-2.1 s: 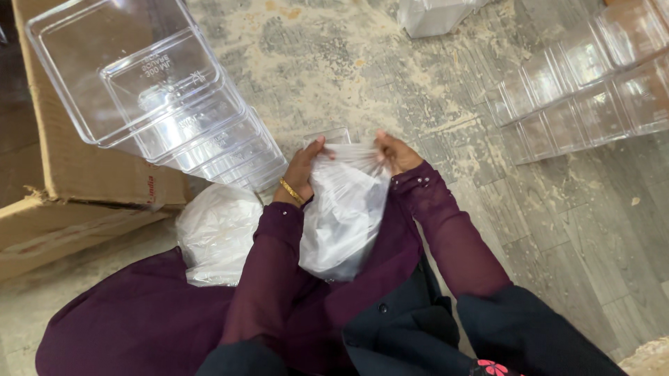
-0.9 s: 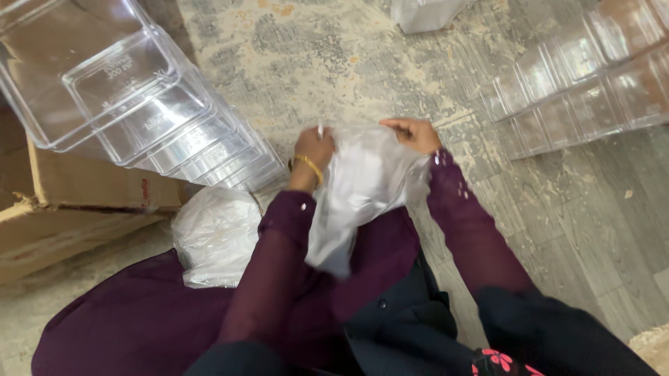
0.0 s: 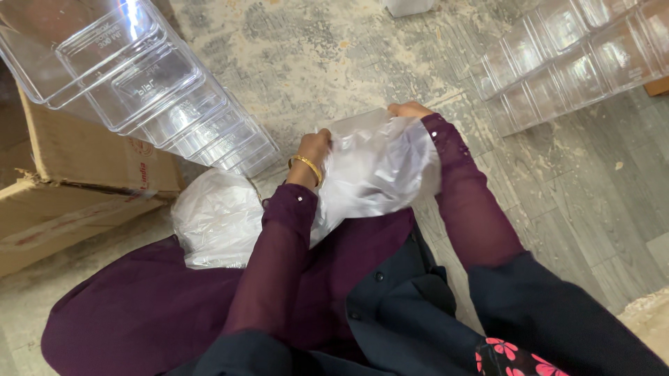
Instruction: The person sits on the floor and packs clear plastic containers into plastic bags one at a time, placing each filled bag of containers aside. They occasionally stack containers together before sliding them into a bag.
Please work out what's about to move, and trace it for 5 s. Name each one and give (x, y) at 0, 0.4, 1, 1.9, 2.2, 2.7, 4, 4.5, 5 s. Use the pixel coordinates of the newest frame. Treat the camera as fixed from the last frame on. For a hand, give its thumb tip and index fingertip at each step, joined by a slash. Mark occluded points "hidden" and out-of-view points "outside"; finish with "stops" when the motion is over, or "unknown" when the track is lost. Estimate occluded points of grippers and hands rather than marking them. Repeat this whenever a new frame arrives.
clear plastic container: (361, 141) (361, 146) (351, 172) outside stops
translucent plastic bag: (378, 162) (369, 154) (352, 148) outside stops
clear plastic container: (73, 44) (73, 44) (73, 44) (73, 44) (73, 44) (73, 44) (73, 44) (253, 115) (345, 152)
translucent plastic bag: hidden hidden hidden hidden (319, 138) (298, 187) (121, 243) (166, 126) (285, 56)
bunch of translucent plastic bags: (326, 214) (335, 215) (330, 191) (322, 150) (314, 165) (295, 192) (192, 238) (132, 216) (146, 147)
left hand: (329, 129)/(335, 143) (328, 136)/(334, 153) (336, 72)/(337, 73) (307, 91)/(322, 98) (289, 67)/(313, 80) (281, 99)/(291, 90) (48, 104)/(104, 130) (16, 10)/(28, 45) outside/(161, 16)
right hand: (388, 120)/(386, 127) (382, 134)/(383, 125) (368, 113)/(353, 126) (351, 59)/(343, 51) (332, 107)/(329, 92) (320, 109)/(319, 93) (214, 95)/(249, 129) outside outside

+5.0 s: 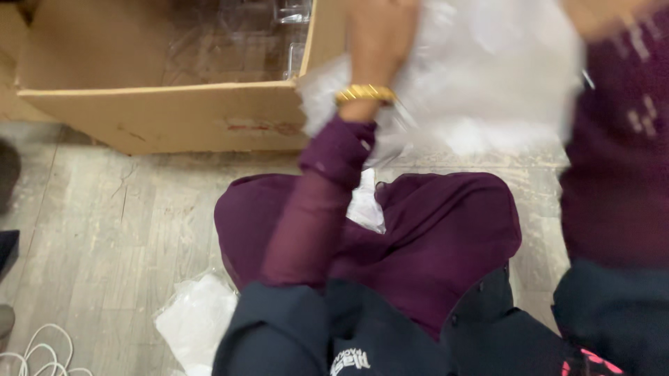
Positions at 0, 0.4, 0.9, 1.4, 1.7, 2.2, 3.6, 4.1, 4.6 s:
clear plastic container: (500, 164) (518, 199) (513, 192) (499, 188) (532, 194) (503, 214) (563, 8) stops
translucent plastic bag: (486, 73) (522, 225) (510, 214) (525, 184) (573, 219) (494, 222) (563, 6) stops
translucent plastic bag: hidden hidden hidden hidden hidden hidden (461, 178) (461, 188) (437, 194)
bunch of translucent plastic bags: (334, 104) (409, 195) (434, 219) (427, 238) (436, 189) (452, 188) (451, 185) (447, 202) (427, 206)
left hand: outside/(400, 21) (498, 160)/(497, 129) (482, 147)/(484, 156) (469, 161)/(461, 173) (515, 139)/(505, 145) (512, 114)/(515, 120) (495, 103)/(505, 115) (471, 138)/(466, 136) (448, 133)/(447, 140)
right hand: outside/(591, 8) (569, 185)/(564, 177) (548, 175)/(541, 172) (519, 156)/(513, 153) (549, 171)/(545, 165) (561, 166)/(552, 162) (479, 152)/(471, 141) (493, 155)/(491, 150) (472, 144)/(465, 138)

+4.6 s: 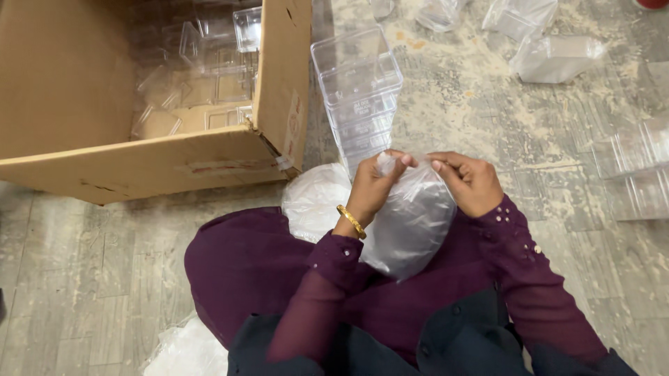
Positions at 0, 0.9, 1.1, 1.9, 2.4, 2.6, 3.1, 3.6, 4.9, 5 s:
clear plastic container: (355, 65) (355, 65) (356, 64) (359, 63) (360, 75) (362, 73) (367, 80) (345, 54) (465, 140) (449, 151)
translucent plastic bag: (408, 217) (367, 161) (347, 115) (366, 102) (378, 106) (375, 101) (377, 104) (348, 102) (470, 140) (452, 150)
bunch of translucent plastic bags: (397, 232) (339, 189) (305, 171) (332, 146) (338, 162) (329, 170) (331, 173) (317, 152) (323, 164) (325, 161)
left hand: (409, 158)/(411, 163) (304, 105)/(301, 122) (299, 61)/(288, 83) (309, 37)/(318, 31) (312, 57)/(330, 62) (311, 62)/(321, 67) (316, 74)/(317, 77) (288, 45)/(293, 54) (295, 72)/(323, 93) (297, 70)/(327, 99)
right hand: (436, 164)/(430, 158) (478, 79)/(460, 107) (433, 21)/(416, 30) (407, 27)/(398, 11) (407, 45)/(402, 41) (408, 54)/(402, 49) (421, 62)/(413, 57) (405, 42)/(407, 35) (502, 108)/(515, 117) (485, 116)/(492, 126)

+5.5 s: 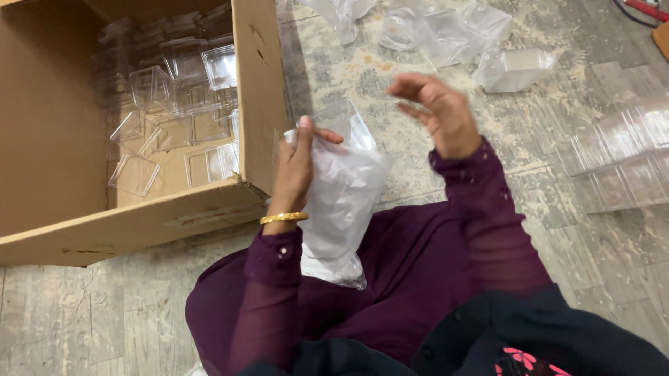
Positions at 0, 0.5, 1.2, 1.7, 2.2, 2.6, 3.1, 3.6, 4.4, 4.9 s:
clear plastic container: (337, 123) (337, 123) (337, 123) (337, 123) (339, 124) (342, 125) (343, 125) (356, 147) (412, 154) (350, 41)
translucent plastic bag: hidden (343, 197) (346, 184) (346, 156) (346, 150) (346, 149) (355, 147) (361, 156) (414, 154) (350, 38)
bunch of translucent plastic bags: (340, 198) (335, 218) (326, 208) (318, 217) (325, 197) (333, 200) (334, 209) (327, 207) (319, 188) (328, 185)
left hand: (304, 116)/(336, 142) (323, 134)/(324, 145) (301, 149)/(300, 161) (295, 121)/(291, 122) (305, 107)/(309, 107) (305, 111)/(311, 118) (308, 124)/(310, 126) (316, 100)/(308, 93) (301, 116)/(321, 134) (294, 107)/(326, 122)
right hand: (417, 99)/(404, 81) (361, 142)/(352, 141) (427, 129)/(406, 140) (363, 97)/(351, 96) (378, 98)/(374, 94) (375, 96)/(369, 107) (379, 122)/(377, 114) (384, 103)/(374, 102) (430, 122)/(441, 132) (361, 119)/(352, 102)

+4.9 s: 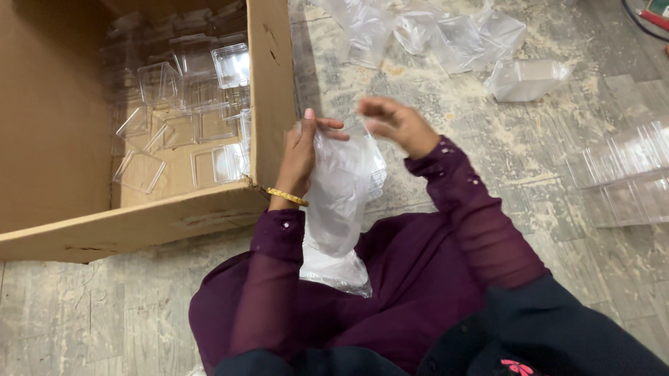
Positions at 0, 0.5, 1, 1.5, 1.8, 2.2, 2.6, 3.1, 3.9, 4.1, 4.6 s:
clear plastic container: (355, 157) (355, 157) (355, 157) (355, 157) (351, 149) (361, 149) (359, 147) (367, 129) (448, 163) (435, 165) (374, 76)
translucent plastic bag: hidden (354, 198) (367, 204) (368, 169) (361, 163) (370, 166) (364, 158) (367, 146) (454, 159) (439, 163) (374, 72)
bunch of translucent plastic bags: (339, 190) (337, 214) (338, 235) (334, 224) (336, 216) (354, 210) (355, 210) (356, 193) (347, 184) (352, 187) (347, 208)
left hand: (308, 110)/(339, 126) (324, 137)/(330, 150) (314, 151)/(311, 164) (311, 141)/(307, 140) (316, 134)/(318, 142) (325, 129)/(331, 135) (324, 129)/(318, 142) (319, 105)/(322, 116) (323, 126)/(336, 135) (319, 128)/(341, 144) (331, 133)/(345, 136)
right hand: (375, 125)/(365, 106) (369, 137)/(363, 144) (428, 123)/(414, 151) (368, 118)/(361, 116) (377, 120)/(370, 116) (387, 119)/(384, 119) (383, 132)/(379, 125) (403, 105)/(401, 102) (469, 139)/(470, 144) (455, 134)/(463, 133) (368, 152)/(362, 146)

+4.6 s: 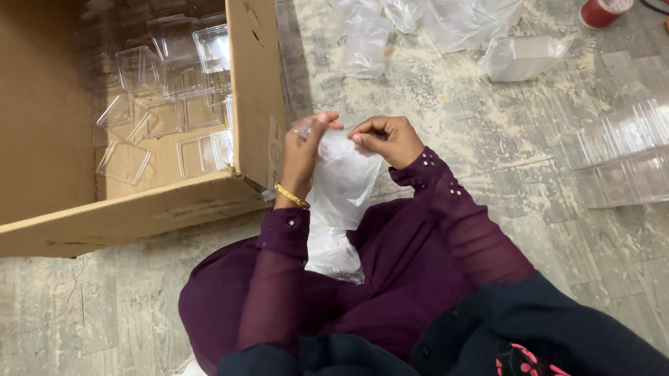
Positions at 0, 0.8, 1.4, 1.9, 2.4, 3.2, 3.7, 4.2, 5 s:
clear plastic container: (346, 146) (346, 146) (346, 146) (354, 146) (356, 153) (361, 163) (351, 193) (437, 164) (404, 57)
translucent plastic bag: (345, 178) (361, 192) (360, 173) (363, 164) (358, 162) (359, 168) (347, 186) (440, 160) (404, 54)
bunch of translucent plastic bags: (337, 193) (342, 217) (326, 213) (323, 214) (318, 218) (303, 218) (337, 224) (341, 190) (349, 190)
left hand: (318, 117)/(333, 120) (311, 155)/(312, 162) (316, 139)/(313, 141) (323, 127)/(329, 125) (321, 153)/(322, 141) (332, 151)/(326, 152) (347, 109)/(341, 112) (327, 130)/(339, 130) (313, 134)/(336, 137)
right hand: (357, 136)/(351, 130) (419, 131)/(408, 157) (362, 122)/(357, 122) (376, 119)/(371, 116) (378, 132)/(375, 130) (381, 151)/(386, 139) (376, 147)/(350, 154) (453, 125)/(462, 137) (367, 140)/(362, 139)

